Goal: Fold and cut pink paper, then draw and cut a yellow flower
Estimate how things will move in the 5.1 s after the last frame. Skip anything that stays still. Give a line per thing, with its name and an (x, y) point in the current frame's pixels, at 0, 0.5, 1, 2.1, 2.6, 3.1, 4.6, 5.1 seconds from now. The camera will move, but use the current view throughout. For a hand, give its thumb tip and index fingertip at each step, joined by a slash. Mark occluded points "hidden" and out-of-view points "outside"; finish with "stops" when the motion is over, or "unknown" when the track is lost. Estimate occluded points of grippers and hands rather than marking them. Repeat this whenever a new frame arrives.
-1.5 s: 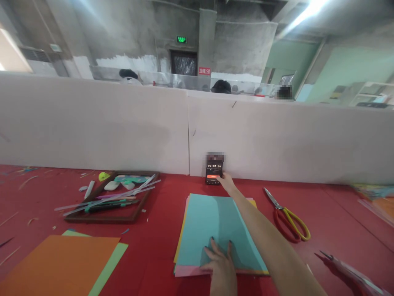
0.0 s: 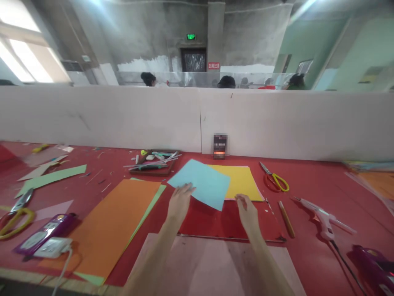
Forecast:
light blue paper sheet: (201, 183) (202, 182) (225, 181) (174, 168) (167, 171) stops
yellow paper sheet: (239, 183) (239, 183) (239, 183) (239, 183) (239, 183) (239, 183) (225, 177) (225, 177)
left hand: (187, 194)/(195, 188) (204, 195)/(210, 191) (198, 191)/(192, 181) (166, 186)/(168, 187) (165, 187)/(165, 188) (167, 183)/(152, 182) (199, 189)/(202, 180) (199, 188)/(196, 180)
right hand: (239, 200)/(236, 197) (231, 196)/(228, 192) (238, 191)/(237, 188) (235, 191)/(234, 189) (235, 192)/(232, 190) (234, 199)/(232, 193) (229, 193)/(229, 187) (238, 192)/(235, 187)

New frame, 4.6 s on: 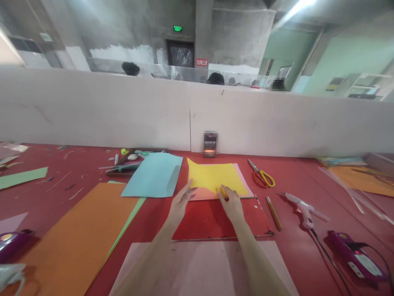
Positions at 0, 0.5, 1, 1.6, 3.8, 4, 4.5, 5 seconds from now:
yellow paper sheet: (215, 177) (216, 177) (230, 168) (229, 174) stops
pink paper sheet: (203, 194) (203, 194) (210, 181) (191, 170) (204, 188) (211, 186) (220, 190) (218, 198)
left hand: (190, 191)/(193, 181) (189, 190)/(186, 182) (191, 185)/(186, 180) (169, 180)/(172, 178) (170, 190)/(172, 188) (184, 194)/(189, 184) (199, 212)/(218, 206) (202, 205)/(194, 183)
right hand: (220, 193)/(219, 187) (229, 191)/(225, 186) (233, 190)/(229, 187) (230, 193)/(225, 181) (231, 193)/(229, 196) (232, 192)/(233, 183) (235, 190)/(231, 188) (233, 188)/(229, 190)

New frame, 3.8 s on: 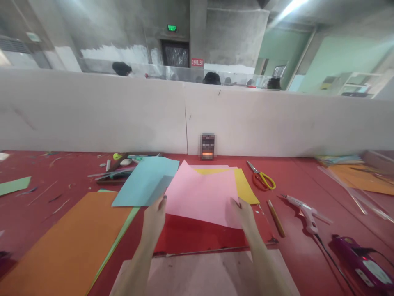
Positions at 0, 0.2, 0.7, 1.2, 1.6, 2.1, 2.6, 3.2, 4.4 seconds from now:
pink paper sheet: (203, 196) (211, 192) (220, 194) (218, 203) (207, 214) (201, 190) (198, 179) (195, 197) (212, 215)
left hand: (166, 198)/(169, 195) (181, 203)/(187, 191) (199, 222)/(218, 214) (201, 215)/(192, 190) (199, 208)/(198, 202) (185, 201)/(187, 189) (149, 192)/(165, 178) (177, 197)/(178, 198) (189, 225)/(206, 212)
right hand: (231, 198)/(230, 202) (233, 198)/(234, 188) (236, 196)/(231, 193) (234, 195)/(229, 195) (227, 198)/(222, 196) (222, 204)/(223, 209) (237, 204)/(229, 201) (236, 202)/(232, 206) (245, 196)/(243, 192)

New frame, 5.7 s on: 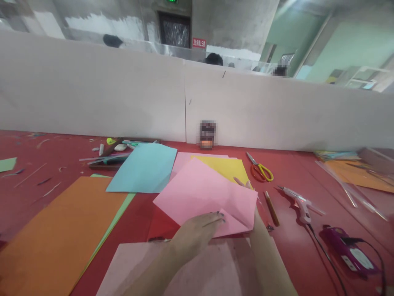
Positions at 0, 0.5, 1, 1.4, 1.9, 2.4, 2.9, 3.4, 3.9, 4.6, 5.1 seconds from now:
pink paper sheet: (205, 197) (212, 196) (209, 191) (199, 184) (197, 184) (203, 174) (185, 195) (182, 197) (184, 194) (182, 187) (181, 185)
left hand: (213, 230)/(226, 224) (187, 199)/(194, 190) (174, 189)/(175, 188) (186, 195)/(192, 191) (197, 210)/(200, 217) (195, 201)/(194, 201) (198, 208)/(198, 208) (191, 206)/(194, 199) (182, 205)/(189, 198) (202, 205)/(206, 205) (205, 202)/(206, 205)
right hand: (248, 180)/(229, 179) (240, 190)/(237, 186) (259, 182)/(248, 179) (231, 188)/(237, 177) (226, 196)/(219, 184) (223, 192)/(219, 184) (221, 192)/(216, 188) (211, 225)/(207, 203) (210, 210)/(205, 202) (211, 207)/(209, 196) (211, 206)/(208, 200)

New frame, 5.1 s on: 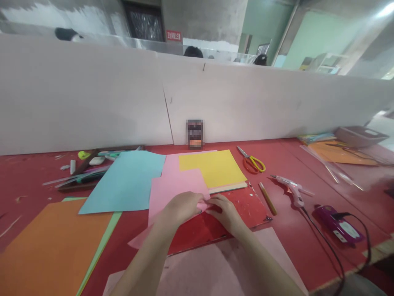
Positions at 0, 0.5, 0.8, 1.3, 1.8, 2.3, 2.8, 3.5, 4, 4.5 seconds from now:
left hand: (202, 208)/(203, 210) (195, 204)/(194, 212) (202, 208)/(202, 209) (203, 205)/(204, 209) (205, 205)/(209, 207) (205, 206)/(208, 208) (204, 205)/(204, 208) (207, 204)/(209, 209) (208, 203)/(210, 207) unknown
right hand: (208, 210)/(205, 204) (208, 210)/(203, 205) (208, 209)/(204, 206) (210, 208)/(207, 205) (210, 207)/(206, 205) (211, 206)/(207, 203) (227, 193)/(224, 191) (226, 207)/(209, 201) stops

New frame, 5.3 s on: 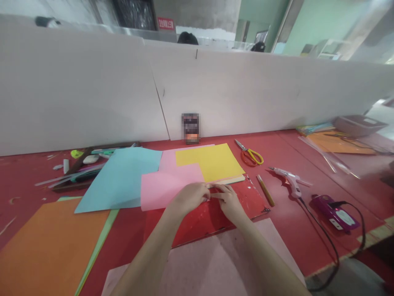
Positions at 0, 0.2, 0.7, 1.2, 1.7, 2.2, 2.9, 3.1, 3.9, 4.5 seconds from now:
right hand: (223, 199)/(207, 196) (222, 198)/(207, 195) (223, 198)/(209, 195) (223, 200)/(210, 198) (220, 211)/(208, 197) (218, 210)/(208, 198) (220, 207)/(209, 199) (226, 202)/(216, 198) (225, 202)/(216, 202) (211, 200)/(208, 198)

